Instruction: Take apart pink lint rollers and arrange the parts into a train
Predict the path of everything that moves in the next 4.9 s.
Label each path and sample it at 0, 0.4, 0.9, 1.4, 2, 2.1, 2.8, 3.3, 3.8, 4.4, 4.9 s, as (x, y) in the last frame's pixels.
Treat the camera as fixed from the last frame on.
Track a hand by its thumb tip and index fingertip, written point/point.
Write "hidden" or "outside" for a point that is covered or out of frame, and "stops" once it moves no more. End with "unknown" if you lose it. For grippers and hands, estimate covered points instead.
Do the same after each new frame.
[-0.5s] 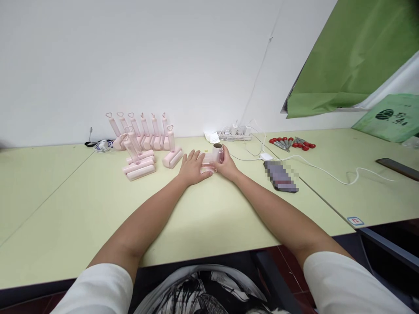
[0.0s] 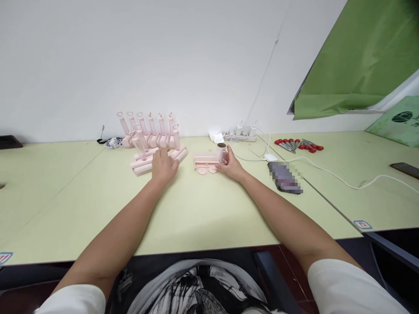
pink lint roller frame: (179, 154) (179, 153) (173, 145) (176, 168) (148, 156) (147, 156) (155, 160) (163, 163) (198, 168) (179, 174) hidden
white lint roll: hidden hidden (184, 149) (194, 169) (164, 153) (163, 154) (168, 161) (181, 165) (212, 167) (191, 181) (185, 185)
translucent roller cover: (182, 156) (181, 156) (183, 150) (189, 170) (185, 176) (180, 178) (174, 161) stops
clear pink handle sleeve: (177, 140) (177, 140) (172, 150) (164, 167) (134, 157) (133, 157) (145, 159) (154, 160) (187, 170) hidden hidden
pink heart-tipped rod: (175, 127) (176, 127) (166, 142) (149, 166) (115, 159) (114, 159) (129, 157) (139, 156) (168, 170) hidden hidden
left hand: (175, 160)/(170, 150) (179, 161)/(174, 147) (180, 158)/(176, 150) (186, 167)/(188, 170) (154, 149)/(154, 153) (153, 149)/(153, 154) (161, 154)/(162, 159) (172, 161)/(176, 162) (179, 171)/(178, 168) (192, 174)/(188, 172) (183, 176)/(175, 176)
right hand: (214, 165)/(228, 145) (227, 152)/(243, 137) (204, 157)/(211, 142) (192, 177)/(195, 158) (196, 183)/(193, 171) (192, 183)/(189, 172) (188, 163)/(179, 154) (176, 161)/(180, 152) (206, 161)/(208, 156) (183, 182)/(182, 171) (178, 190)/(176, 180)

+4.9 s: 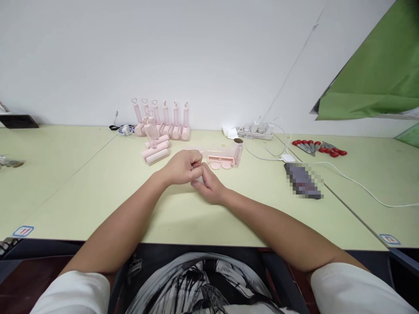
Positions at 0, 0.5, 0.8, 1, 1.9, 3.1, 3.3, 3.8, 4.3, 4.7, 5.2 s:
white lint roll: (200, 178) (196, 181) (195, 180) (195, 179) (206, 165) (204, 173) (206, 170) (220, 159) stops
pink round end cap: hidden hidden hidden hidden hidden (192, 170) (192, 165) (204, 169) hidden hidden hidden
pink heart-tipped rod: hidden hidden hidden hidden (140, 179) (132, 176) stops
left hand: (198, 169)/(191, 168) (199, 172)/(186, 171) (201, 169)/(185, 172) (198, 169)/(184, 171) (193, 165)/(181, 172) (192, 175)/(195, 167) (190, 170)/(192, 162) (204, 174)/(203, 167) (212, 172)/(206, 164) stops
right hand: (192, 182)/(190, 172) (190, 190)/(188, 177) (191, 188)/(188, 175) (191, 185)/(188, 174) (203, 169)/(201, 159) (202, 177)/(200, 170) (203, 173)/(202, 167) (216, 154)/(220, 156) (220, 153)/(219, 155) (219, 154)/(215, 158) (218, 154)/(215, 157)

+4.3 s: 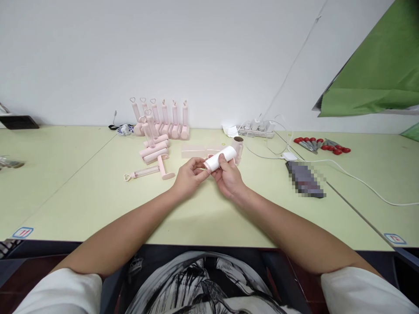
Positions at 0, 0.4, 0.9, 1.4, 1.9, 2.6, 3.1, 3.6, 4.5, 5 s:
white lint roll: (221, 159) (219, 160) (218, 160) (218, 161) (220, 160) (214, 162) (225, 155) (220, 154) (176, 144) (172, 142)
pink round end cap: (206, 166) (205, 167) (204, 167) (203, 167) hidden hidden hidden (194, 170) (192, 173) (192, 173)
left hand: (212, 171)/(206, 164) (209, 170)/(204, 164) (209, 171)/(203, 164) (207, 171)/(203, 164) (191, 158)/(188, 152) (175, 160)/(175, 156) (198, 172)/(199, 170) (195, 173)/(194, 166) (177, 143)/(173, 137) (174, 143)/(170, 137)
right hand: (220, 152)/(219, 154) (218, 153)/(215, 157) (217, 153)/(215, 156) (216, 154)/(214, 158) (218, 154)/(215, 156) (209, 160)/(213, 158) (217, 155)/(224, 150) (212, 158)/(216, 152) (204, 167)/(202, 158) (199, 154)/(196, 148)

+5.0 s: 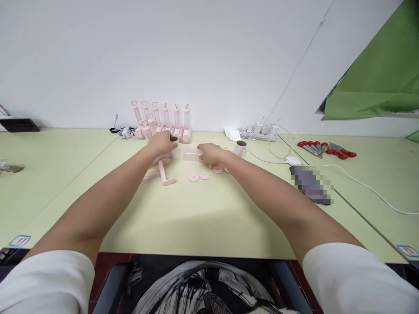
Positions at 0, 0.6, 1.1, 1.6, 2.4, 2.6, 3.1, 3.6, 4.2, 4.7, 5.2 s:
pink lint roller frame: (164, 174) (164, 174) (170, 178) (220, 178) (186, 157) (187, 161) (192, 167) (196, 163) stops
clear pink handle sleeve: (152, 174) (152, 174) (178, 175) (203, 176) (173, 152) (164, 150) (188, 170) (196, 171) (202, 174) (199, 170) (200, 169)
left hand: (175, 146)/(171, 140) (181, 149)/(176, 143) (161, 180)/(159, 181) (206, 182)/(196, 178) (175, 150)/(166, 161) (170, 148)/(163, 161) (196, 180)/(187, 171) (197, 178)/(193, 169) (202, 178)/(200, 176) (197, 173)/(192, 175) (196, 172)/(193, 173)
right hand: (201, 158)/(198, 152) (202, 158)/(197, 147) (197, 184)/(193, 177) (212, 174)/(207, 171) (198, 157)/(198, 159) (193, 160)/(194, 162) (201, 166)/(199, 163) (259, 157)/(253, 156) unknown

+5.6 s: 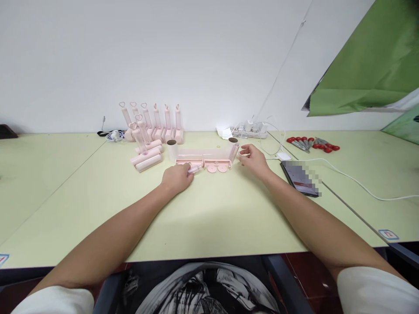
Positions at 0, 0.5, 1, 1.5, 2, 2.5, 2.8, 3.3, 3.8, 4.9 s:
clear pink handle sleeve: (194, 170) (210, 178) (215, 177) (237, 155) (205, 159) (175, 153) (173, 154) (175, 155) (180, 148) (200, 159)
pink heart-tipped rod: hidden (203, 180) (204, 182) (174, 160) (176, 168) (169, 165) (166, 165) (168, 165) (171, 165) (168, 162)
left hand: (191, 174)/(188, 173) (205, 184)/(202, 181) (211, 187)/(205, 188) (179, 163)/(176, 155) (178, 173)/(179, 162) (170, 170)/(172, 164) (167, 168)/(167, 166) (169, 169)/(168, 165) (174, 169)/(174, 165) (171, 164)/(171, 161)
right hand: (239, 158)/(240, 149) (208, 178)/(209, 177) (218, 168)/(221, 175) (242, 148)/(244, 150) (206, 153)/(206, 149) (174, 145)/(180, 148) (170, 150)/(173, 150) (174, 152)/(174, 148) (180, 144)/(181, 142) (201, 158)/(199, 146)

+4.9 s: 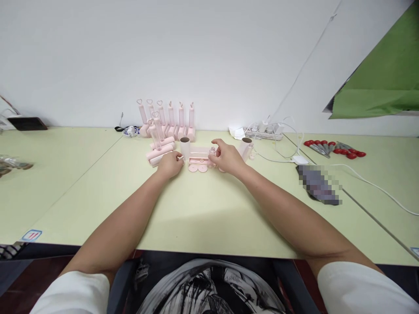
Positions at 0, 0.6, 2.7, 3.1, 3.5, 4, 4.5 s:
pink heart-tipped rod: (179, 158) (173, 147) hidden hidden hidden hidden hidden
left hand: (182, 161)/(182, 158) (173, 152)/(173, 150) (196, 166)/(179, 145) (200, 170)/(181, 145) (203, 169)/(182, 145) (204, 167)/(182, 143) unknown
right hand: (213, 156)/(211, 144) (224, 173)/(222, 171) unknown

